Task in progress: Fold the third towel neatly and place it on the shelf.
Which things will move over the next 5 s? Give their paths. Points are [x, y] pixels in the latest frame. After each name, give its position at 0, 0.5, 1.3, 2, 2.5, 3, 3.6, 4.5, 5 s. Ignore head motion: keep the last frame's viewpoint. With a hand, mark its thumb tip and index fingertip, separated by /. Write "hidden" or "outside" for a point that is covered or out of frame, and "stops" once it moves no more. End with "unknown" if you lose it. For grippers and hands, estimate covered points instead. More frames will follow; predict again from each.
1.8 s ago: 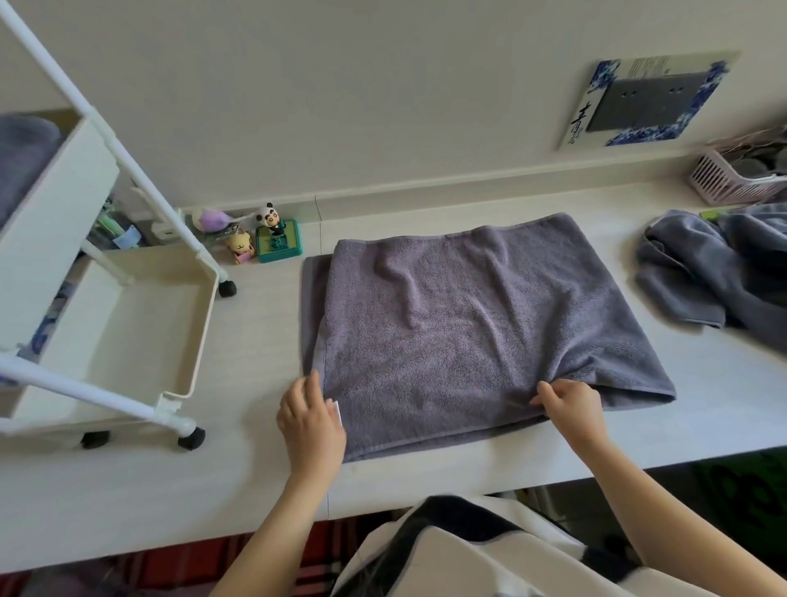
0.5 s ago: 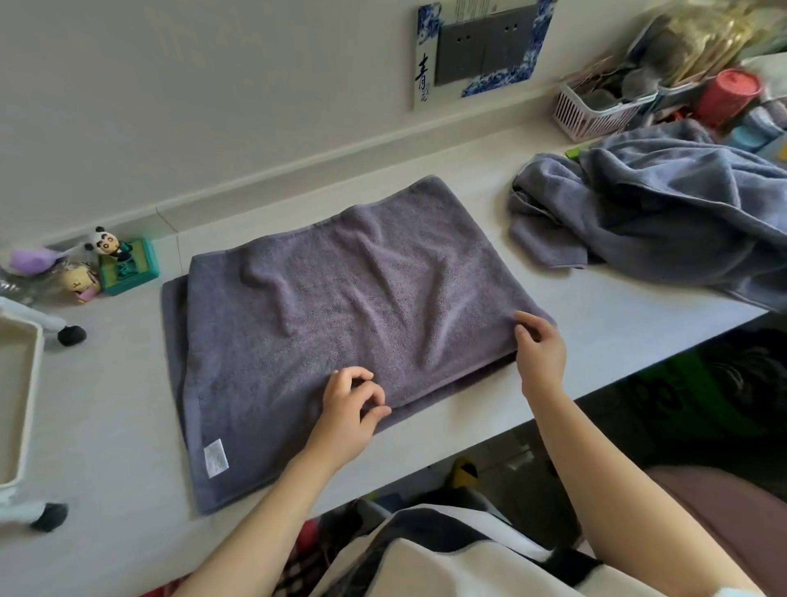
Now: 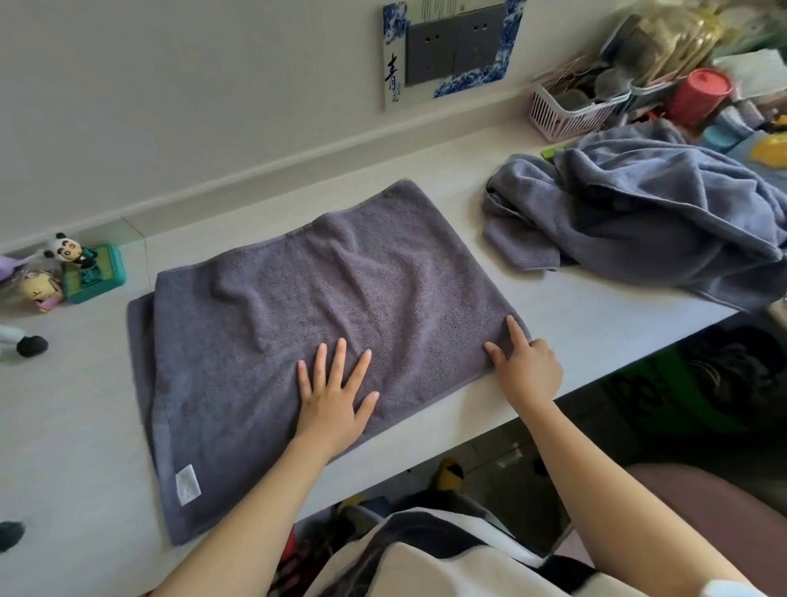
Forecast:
gray-purple towel with white label: [326, 345] [327, 337] [331, 338] [332, 334] [330, 336] [342, 329] [351, 317] [345, 275] [354, 288]
left hand: [373, 394]/[363, 354] [343, 364]/[318, 329] [314, 362]/[292, 344] [195, 407]/[192, 423] [221, 446]/[203, 431] [279, 398]/[273, 395] [337, 285]/[322, 261] [311, 218]/[300, 198] [302, 233]/[277, 218]
right hand: [489, 336]/[512, 313] [412, 379]/[416, 330] [400, 332]/[378, 292] [348, 372]/[361, 329] [354, 384]/[368, 336] [369, 377]/[380, 355] [362, 275]/[370, 254] [353, 214]/[354, 194] [358, 232]/[363, 210]

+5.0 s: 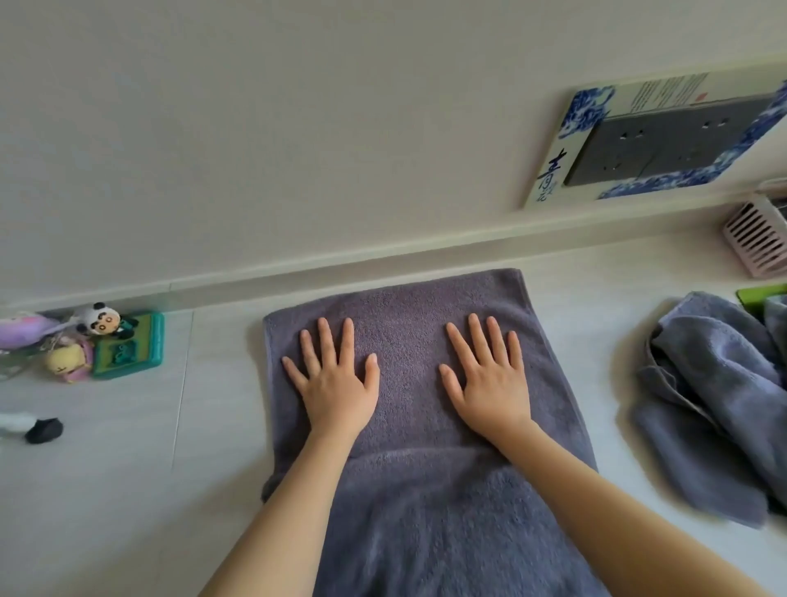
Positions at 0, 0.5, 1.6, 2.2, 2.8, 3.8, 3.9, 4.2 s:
gray-purple towel with white label: [424, 449] [418, 478] outside outside [400, 549] [404, 517] [405, 518] [402, 532]
left hand: [371, 356]/[344, 320] [309, 363]/[279, 335] outside outside [212, 586]/[237, 594] [267, 510]/[257, 524] [276, 519]/[254, 532] [271, 561]/[253, 564]
right hand: [445, 366]/[455, 329] [445, 326]/[459, 289] outside outside [591, 513]/[567, 525] [522, 494]/[547, 493] [525, 496]/[562, 515] [530, 535]/[575, 566]

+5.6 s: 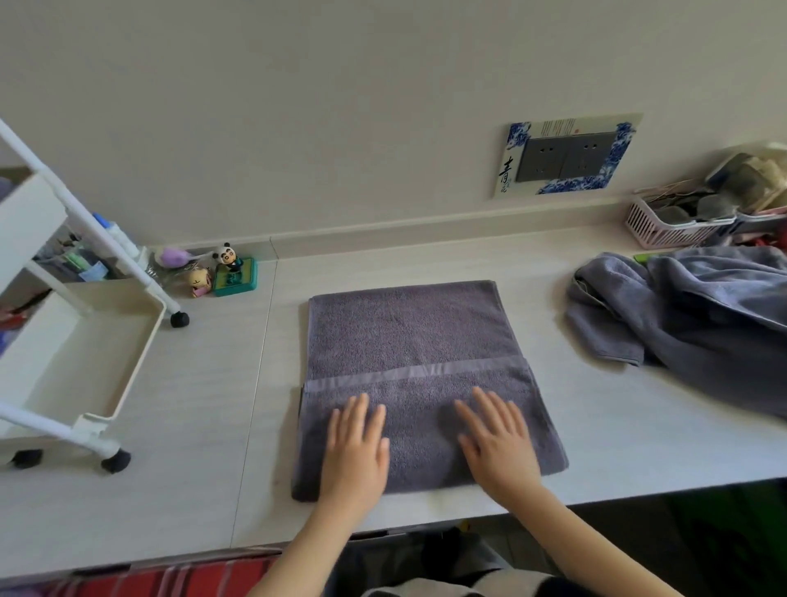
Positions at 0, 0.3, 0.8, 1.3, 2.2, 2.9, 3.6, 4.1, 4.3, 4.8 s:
gray-purple towel with white label: [418, 384] [418, 386] [416, 387] [416, 389] [411, 365] [405, 367] [416, 357] [408, 359] [424, 358] [460, 346]
left hand: [382, 438]/[377, 412] [387, 481]/[382, 434] [380, 491]/[378, 466] [379, 459]/[371, 456] [373, 327]/[354, 337] [365, 345]/[350, 332] [334, 350]/[314, 368] [350, 326]/[330, 323] [388, 315]/[356, 292] [479, 296]/[453, 265]
right hand: [466, 427]/[464, 406] [471, 440]/[473, 419] [470, 473]/[470, 460] [471, 450]/[474, 448] [423, 323]/[442, 319] [434, 330]/[435, 318] [390, 324]/[395, 306] [410, 330]/[397, 324] [426, 336]/[408, 334] [535, 317]/[495, 325]

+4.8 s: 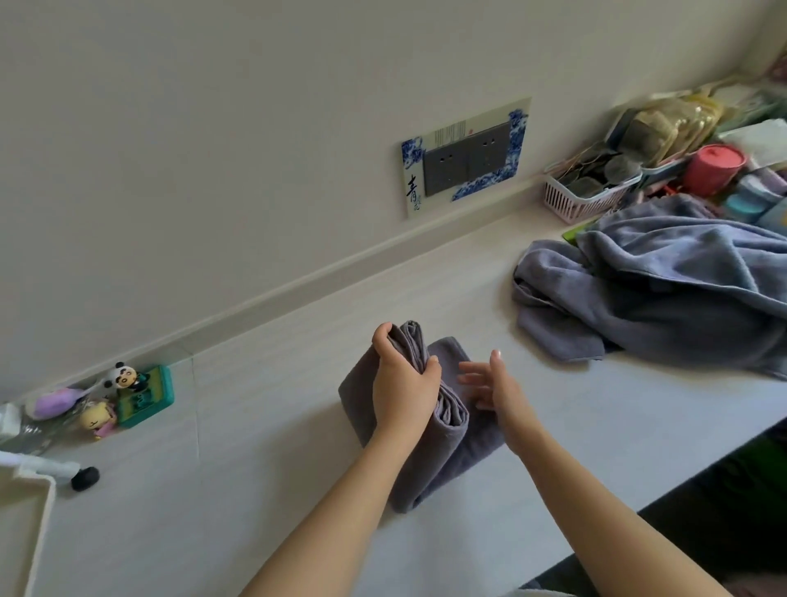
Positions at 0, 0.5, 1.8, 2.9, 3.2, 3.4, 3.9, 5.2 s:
gray-purple towel with white label: [424, 418] [449, 397] [443, 403] outside outside outside outside outside
left hand: [427, 353]/[389, 325] [466, 350]/[441, 329] [423, 397]/[377, 376] outside outside outside outside outside
right hand: [493, 350]/[454, 369] [489, 356]/[469, 384] [454, 385]/[467, 341] outside/[58, 457] outside outside outside outside

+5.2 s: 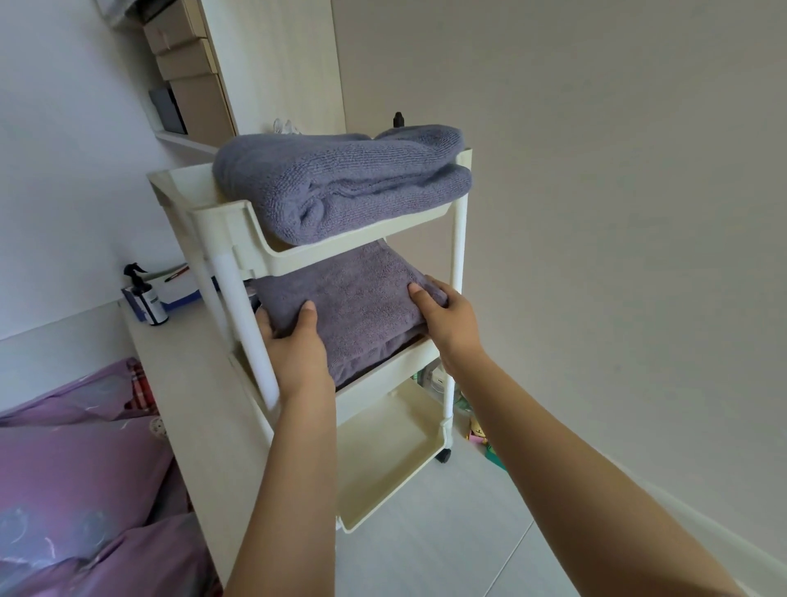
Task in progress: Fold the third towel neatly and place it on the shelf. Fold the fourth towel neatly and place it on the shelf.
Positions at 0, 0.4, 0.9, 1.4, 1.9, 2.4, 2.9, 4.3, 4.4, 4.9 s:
left hand: [308, 298]/[267, 297] [327, 307]/[268, 301] [526, 403]/[536, 384] outside unknown
right hand: [410, 284]/[415, 277] [428, 289]/[444, 291] [598, 416]/[603, 398] unknown

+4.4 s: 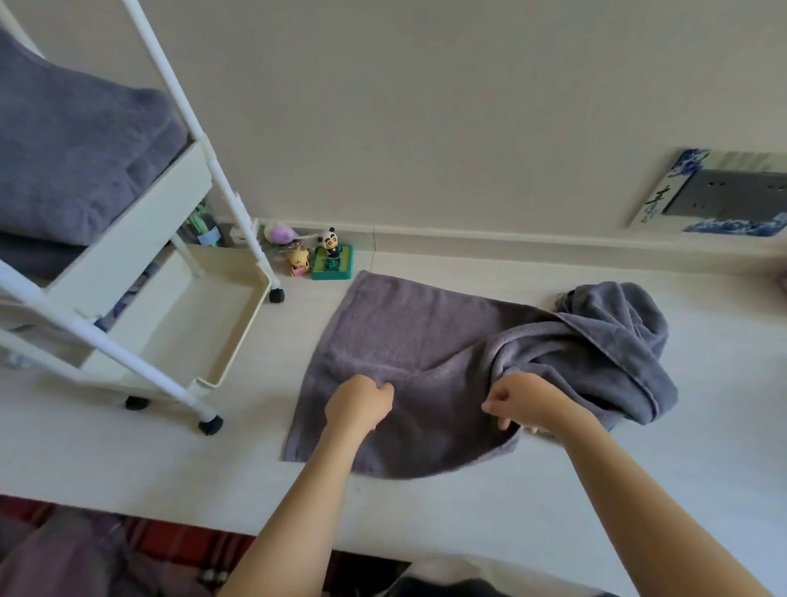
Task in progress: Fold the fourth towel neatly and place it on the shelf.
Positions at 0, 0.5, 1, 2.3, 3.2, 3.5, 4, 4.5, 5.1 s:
gray-purple towel: [486, 369] [485, 395] [471, 413] [467, 403] [434, 415] [428, 417] [448, 410] [436, 414] [447, 415]
left hand: [384, 385]/[386, 411] [414, 382]/[389, 375] [440, 377]/[422, 345] [673, 357]/[655, 337] [538, 351]/[530, 334] [554, 361]/[542, 375] [504, 318]/[511, 333] [472, 327]/[476, 347] [470, 296]/[482, 303]
right hand: [484, 402]/[490, 416] [490, 411]/[501, 411] [500, 427]/[517, 401] [691, 351]/[633, 351] [570, 360]/[554, 366] [603, 360]/[573, 358] [543, 339]/[533, 324] [502, 350]/[516, 360] [529, 338]/[563, 360]

